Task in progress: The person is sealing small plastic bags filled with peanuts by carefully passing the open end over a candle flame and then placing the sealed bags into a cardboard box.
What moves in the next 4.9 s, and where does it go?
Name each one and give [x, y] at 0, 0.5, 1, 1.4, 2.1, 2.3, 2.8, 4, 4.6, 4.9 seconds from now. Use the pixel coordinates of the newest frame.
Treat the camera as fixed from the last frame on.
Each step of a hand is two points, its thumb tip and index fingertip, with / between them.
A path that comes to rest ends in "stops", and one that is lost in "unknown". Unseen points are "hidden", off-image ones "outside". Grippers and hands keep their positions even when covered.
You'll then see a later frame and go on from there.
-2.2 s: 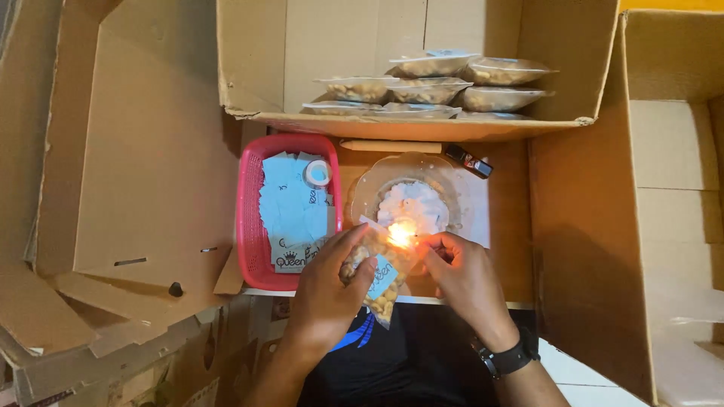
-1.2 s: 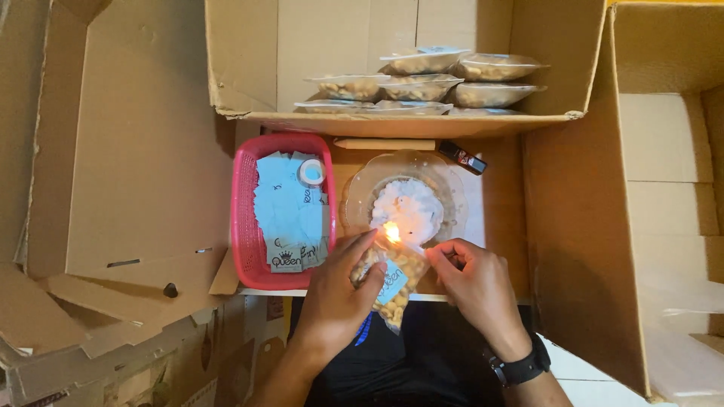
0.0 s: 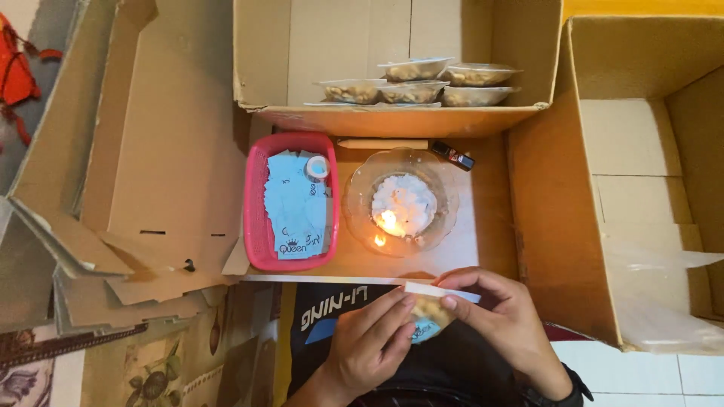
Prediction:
small plastic bag of peanuts with blue label: [430, 312] [412, 351] [415, 349] [416, 349] [414, 341] [400, 339] [404, 337] [415, 282] [423, 254] [420, 251]
left hand: [410, 322]/[409, 301] [407, 354]/[404, 320] [412, 350]/[407, 343] [408, 344]/[408, 343] [395, 341]/[399, 334] [400, 338]/[404, 318] [414, 341]/[417, 327] [381, 278]/[382, 289] [388, 258]/[393, 267] [384, 253]/[386, 271]
right hand: [444, 301]/[440, 288] [440, 342]/[433, 338] [429, 351]/[424, 330] [416, 354]/[415, 342] [410, 350]/[409, 329] [418, 342]/[413, 334] [419, 341]/[420, 337] [441, 235]/[420, 242] [425, 209]/[420, 222] [415, 202]/[416, 217]

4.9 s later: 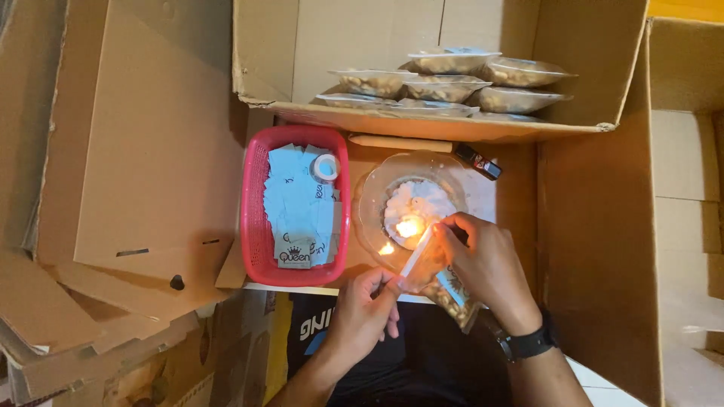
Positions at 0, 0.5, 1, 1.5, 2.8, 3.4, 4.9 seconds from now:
small plastic bag of peanuts with blue label: [443, 280] [437, 277] [443, 288] [437, 271] [437, 272] [434, 316] [432, 380]
left hand: [401, 278]/[402, 299] [395, 279]/[392, 300] [400, 294]/[395, 316] [395, 270]/[388, 290] [394, 272]/[387, 285] [411, 306]/[407, 296] [432, 372]/[442, 358]
right hand: [443, 225]/[441, 240] [433, 225]/[449, 243] [426, 237]/[448, 258] [436, 218]/[459, 235] [438, 221]/[458, 238] [432, 265]/[430, 281] [445, 373]/[439, 362]

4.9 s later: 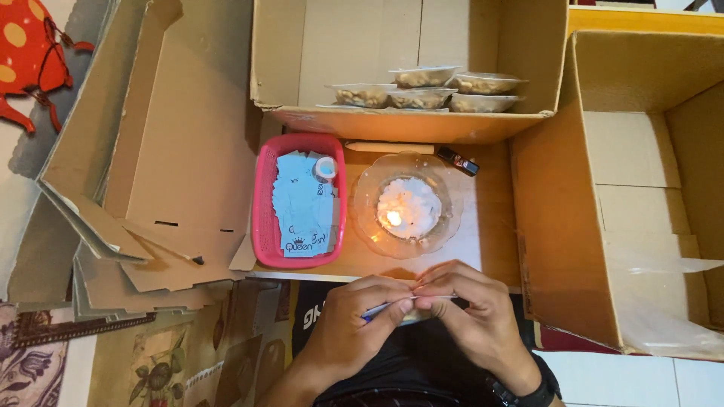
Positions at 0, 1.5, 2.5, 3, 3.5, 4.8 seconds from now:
small plastic bag of peanuts with blue label: [409, 310] [405, 260] [403, 255] [392, 275] [413, 291] [409, 296]
left hand: [409, 302]/[418, 294] [401, 241]/[390, 220] [396, 238]/[383, 219] [364, 274]/[356, 253] [396, 289]/[392, 289] [409, 303]/[408, 296]
right hand: [419, 301]/[415, 296] [426, 229]/[420, 236] [424, 227]/[419, 236] [410, 265]/[408, 262] [412, 301]/[415, 280] [417, 305]/[416, 298]

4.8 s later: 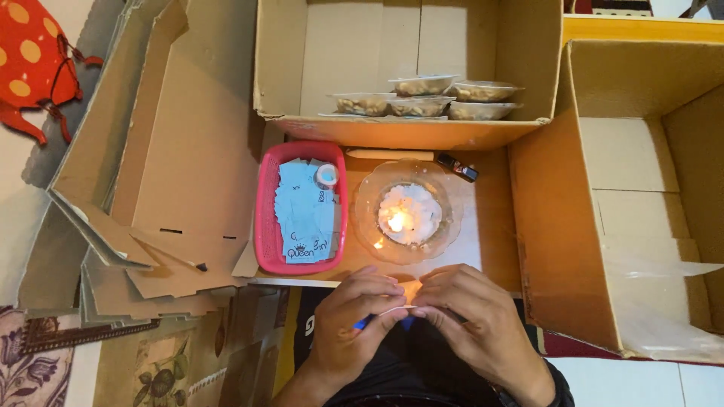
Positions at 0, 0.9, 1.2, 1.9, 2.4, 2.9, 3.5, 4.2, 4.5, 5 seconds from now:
small plastic bag of peanuts with blue label: [407, 303] [414, 315] [415, 306] [426, 293] [416, 277] [424, 257] [420, 249] [417, 263] [429, 284] [425, 300]
left hand: [407, 310]/[406, 303] [397, 294]/[402, 283] [394, 294]/[398, 290] [393, 284]/[388, 292] [391, 269]/[387, 279] [386, 256]/[380, 266] [381, 253]/[375, 263] [379, 273]/[374, 280] [388, 283]/[385, 279] [410, 295]/[418, 286]
right hand: [415, 312]/[414, 304] [416, 294]/[416, 289] [419, 289]/[418, 290] [435, 248]/[429, 255] [426, 233]/[420, 240] [422, 207]/[424, 222] [413, 201]/[419, 214] [411, 221]/[415, 228] [418, 233]/[428, 251] [425, 298]/[421, 267]

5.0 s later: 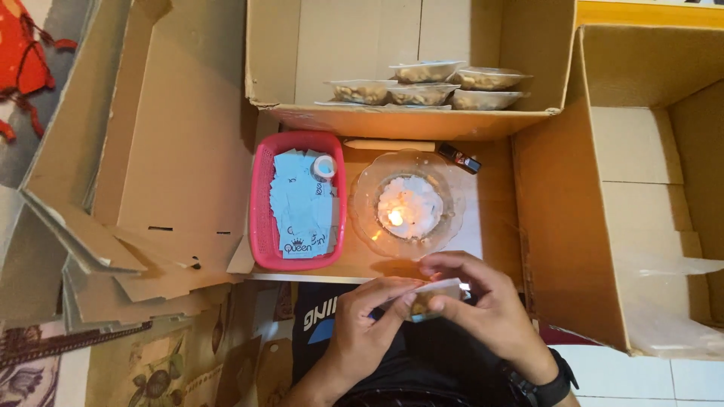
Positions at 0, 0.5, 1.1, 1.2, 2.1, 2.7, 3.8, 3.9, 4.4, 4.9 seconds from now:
small plastic bag of peanuts with blue label: [430, 302] [426, 331] [405, 319] [404, 299] [397, 256] [416, 253] [403, 249] [401, 249] [396, 258] [415, 309]
left hand: [414, 297]/[422, 287] [412, 328]/[421, 321] [395, 288]/[401, 268] [393, 282]/[377, 236] [389, 262]/[373, 229] [407, 259]/[394, 225] [390, 260]/[373, 228] [387, 260]/[371, 228] [382, 276]/[364, 242] [389, 308]/[393, 301]
right hand: [430, 300]/[424, 267] [450, 316]/[414, 308] [428, 290]/[422, 290] [429, 272]/[425, 275] [424, 224]/[419, 234] [438, 218]/[434, 228] [424, 215]/[418, 221] [420, 215]/[415, 221] [413, 225]/[410, 228] [446, 304]/[443, 302]

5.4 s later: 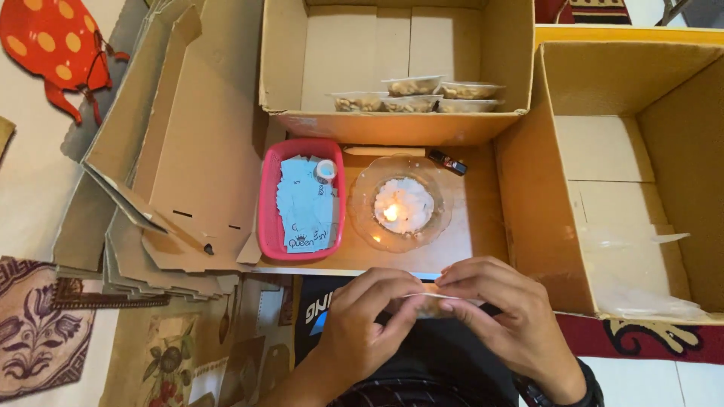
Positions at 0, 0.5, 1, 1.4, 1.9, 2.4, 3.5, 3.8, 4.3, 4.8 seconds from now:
small plastic bag of peanuts with blue label: [430, 303] [423, 283] [412, 272] [406, 278] [410, 277] [412, 257] [414, 245] [414, 246] [420, 257] [412, 273]
left hand: [423, 300]/[418, 287] [416, 283]/[422, 277] [396, 262]/[398, 261] [380, 260]/[381, 267] [382, 258]/[383, 268] [382, 246]/[382, 256] [389, 251]/[385, 271] [390, 254]/[384, 272] [401, 252]/[400, 253] [395, 273]/[396, 264]
right hand: [444, 304]/[439, 297] [426, 287]/[423, 283] [434, 255]/[426, 256] [432, 246]/[427, 246] [445, 223]/[418, 223] [416, 220]/[412, 222] [400, 208]/[420, 218] [407, 212]/[425, 217] [425, 232]/[422, 234] [428, 258]/[419, 260]

